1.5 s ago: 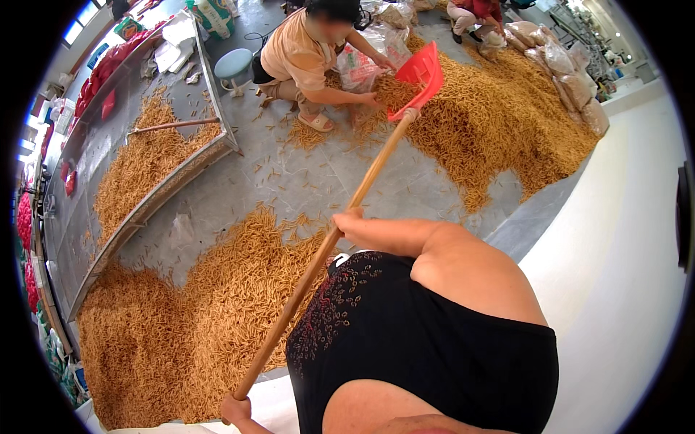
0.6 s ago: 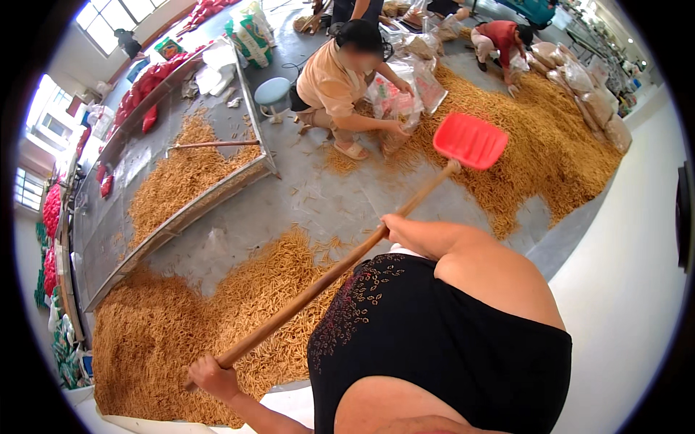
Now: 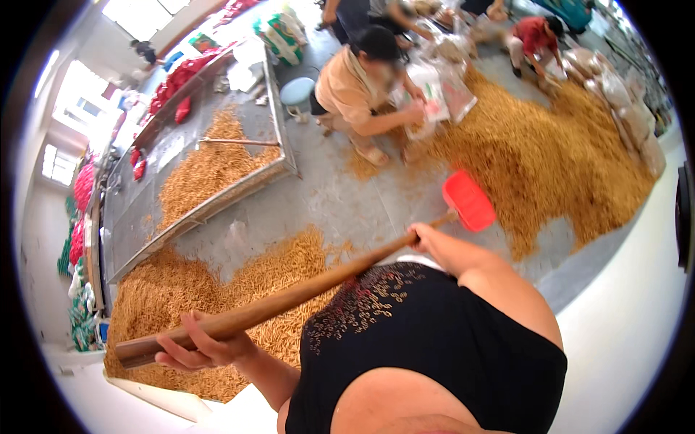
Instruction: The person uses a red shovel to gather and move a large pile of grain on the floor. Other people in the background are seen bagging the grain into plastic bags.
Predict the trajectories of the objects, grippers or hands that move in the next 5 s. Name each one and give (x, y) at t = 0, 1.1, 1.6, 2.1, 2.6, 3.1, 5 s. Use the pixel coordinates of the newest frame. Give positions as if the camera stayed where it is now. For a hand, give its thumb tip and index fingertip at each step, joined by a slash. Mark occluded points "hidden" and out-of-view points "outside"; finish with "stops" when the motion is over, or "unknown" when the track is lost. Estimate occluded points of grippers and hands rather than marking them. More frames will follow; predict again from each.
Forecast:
red shovel with wooden handle: (375, 257) (380, 251) (390, 250) (378, 257) (347, 271) stops
left hand: (189, 313)/(179, 319) (335, 284)/(287, 292) (345, 282)/(299, 288) (286, 317)/(223, 364) (199, 328)/(174, 304) (207, 331)/(198, 320) (204, 324)/(203, 318)
right hand: (407, 228)/(408, 230) (414, 223)/(413, 229) (423, 220)/(420, 230) (417, 223)/(413, 230) (405, 228)/(407, 234) (403, 232)/(403, 242) (396, 233)/(396, 241)

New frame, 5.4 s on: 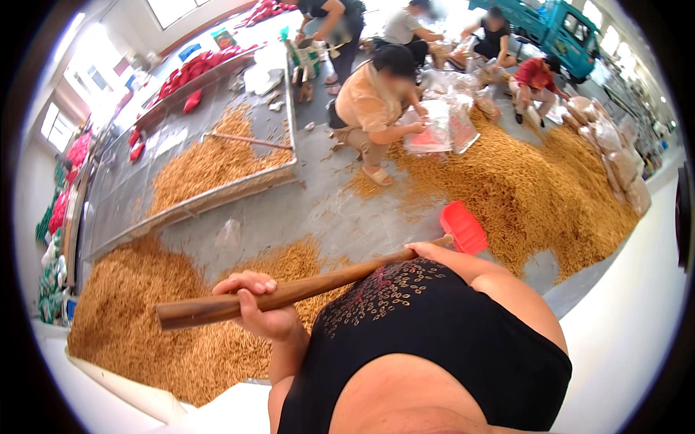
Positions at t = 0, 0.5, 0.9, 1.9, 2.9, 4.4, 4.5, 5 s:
red shovel with wooden handle: (364, 268) (358, 272) (386, 262) (375, 206) (380, 253) (391, 250) (373, 259) (357, 208)
left hand: (242, 291)/(234, 283) (241, 294)/(233, 287) (224, 301)/(218, 287) (221, 270)/(220, 266) (248, 354)/(243, 355) (243, 381)/(233, 379) (232, 368)/(223, 369) (191, 320)/(183, 321)
right hand: (401, 246)/(402, 252) (400, 246)/(403, 251) (403, 243)/(401, 249) (365, 211)/(365, 215) (382, 246)/(382, 248) (382, 250)/(384, 252) (381, 242)/(385, 244) (367, 193)/(375, 195)

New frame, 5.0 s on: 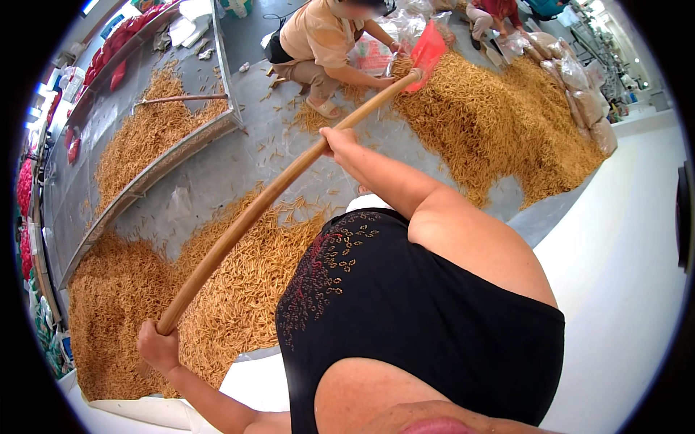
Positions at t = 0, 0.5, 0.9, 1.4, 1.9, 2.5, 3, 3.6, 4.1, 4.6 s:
red shovel with wooden handle: (313, 154) (329, 176) (319, 196) (363, 106) (346, 182) (336, 216) (334, 220) (319, 175) (328, 189) (340, 207)
left hand: (167, 326)/(160, 331) (191, 328)/(187, 331) (103, 326)/(105, 337) (209, 98)/(205, 111) (209, 300)/(216, 310) (214, 355)/(214, 360) (222, 365)/(220, 368) (186, 343)/(180, 343) (198, 341)/(194, 340) (173, 279)/(175, 282)
right hand: (322, 133)/(332, 134) (338, 151)/(343, 154) (316, 193)/(316, 195) (361, 120)/(362, 121) (347, 178)/(348, 179) (341, 199)/(343, 200) (333, 208)/(335, 209) (325, 155)/(332, 156) (335, 169)/(341, 170) (359, 183)/(359, 183)

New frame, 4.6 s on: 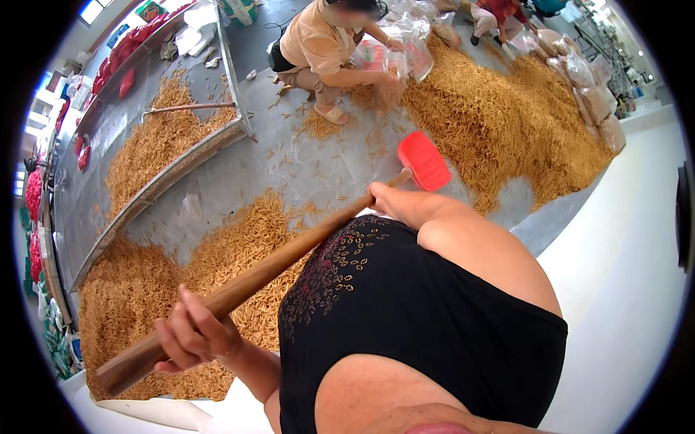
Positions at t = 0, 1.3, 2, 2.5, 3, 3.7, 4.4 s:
red shovel with wooden handle: (347, 213) (364, 184) (512, 117) (434, 115) (341, 105) (374, 113) (481, 127)
left hand: (181, 283)/(183, 286) (198, 192)/(124, 304) (409, 128)/(401, 133) (424, 118)/(439, 134) (316, 123)/(311, 134) (330, 126)/(321, 135) (449, 132)/(443, 137)
right hand: (368, 188)/(368, 188) (397, 167)/(400, 161) (534, 92)/(539, 93) (564, 58)/(571, 68) (490, 40)/(491, 46) (487, 85)/(489, 86) (638, 148)/(635, 147)

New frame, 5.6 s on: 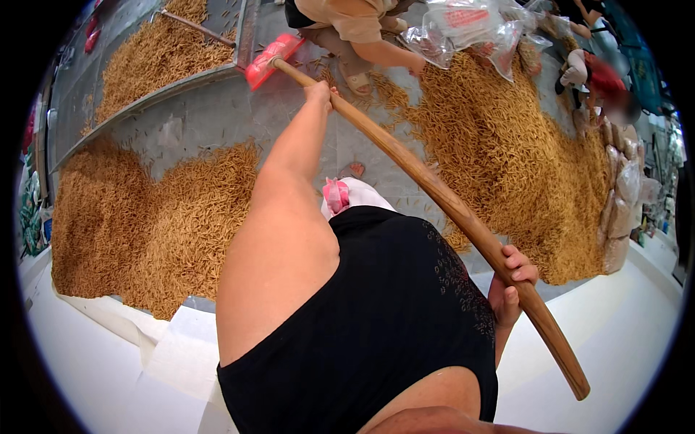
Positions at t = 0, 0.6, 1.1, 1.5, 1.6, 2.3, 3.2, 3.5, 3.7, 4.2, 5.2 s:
red shovel with wooden handle: (364, 124) (417, 192) (428, 203) (440, 207) (451, 222) (502, 268) (506, 235) (543, 215) (527, 184) (556, 211) (537, 280)
left hand: (326, 84)/(323, 85) (378, 136)/(366, 136) (380, 139)/(368, 137) (393, 144)/(373, 141) (411, 164)/(386, 161) (491, 236)/(462, 219) (465, 206)/(440, 207) (512, 186)/(490, 181) (478, 146)/(448, 142) (530, 182)/(507, 172) (514, 241)/(491, 233)
right hand: (512, 293)/(518, 276) (526, 338)/(531, 327) (513, 335)/(521, 325) (513, 317)/(519, 308) (524, 328)/(529, 320) (549, 386)/(553, 383) (614, 298)/(618, 291) (632, 307)/(634, 304) (611, 279)/(615, 273) (611, 314)/(613, 310) (586, 363)/(589, 361)

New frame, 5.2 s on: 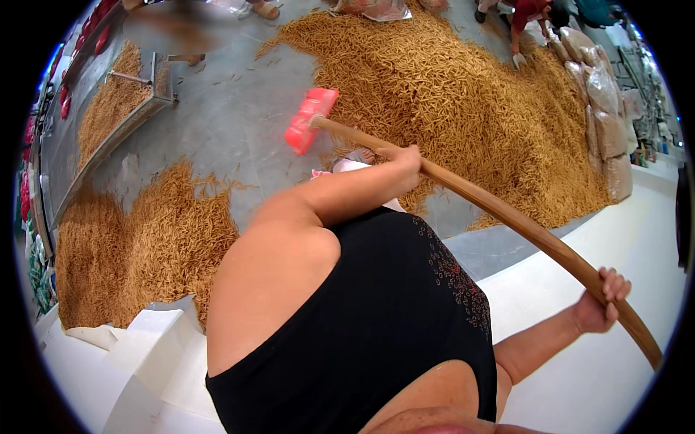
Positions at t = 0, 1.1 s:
left hand: (413, 150)/(381, 154) (390, 130)/(392, 138)
right hand: (610, 304)/(616, 299) (610, 369)/(626, 358)

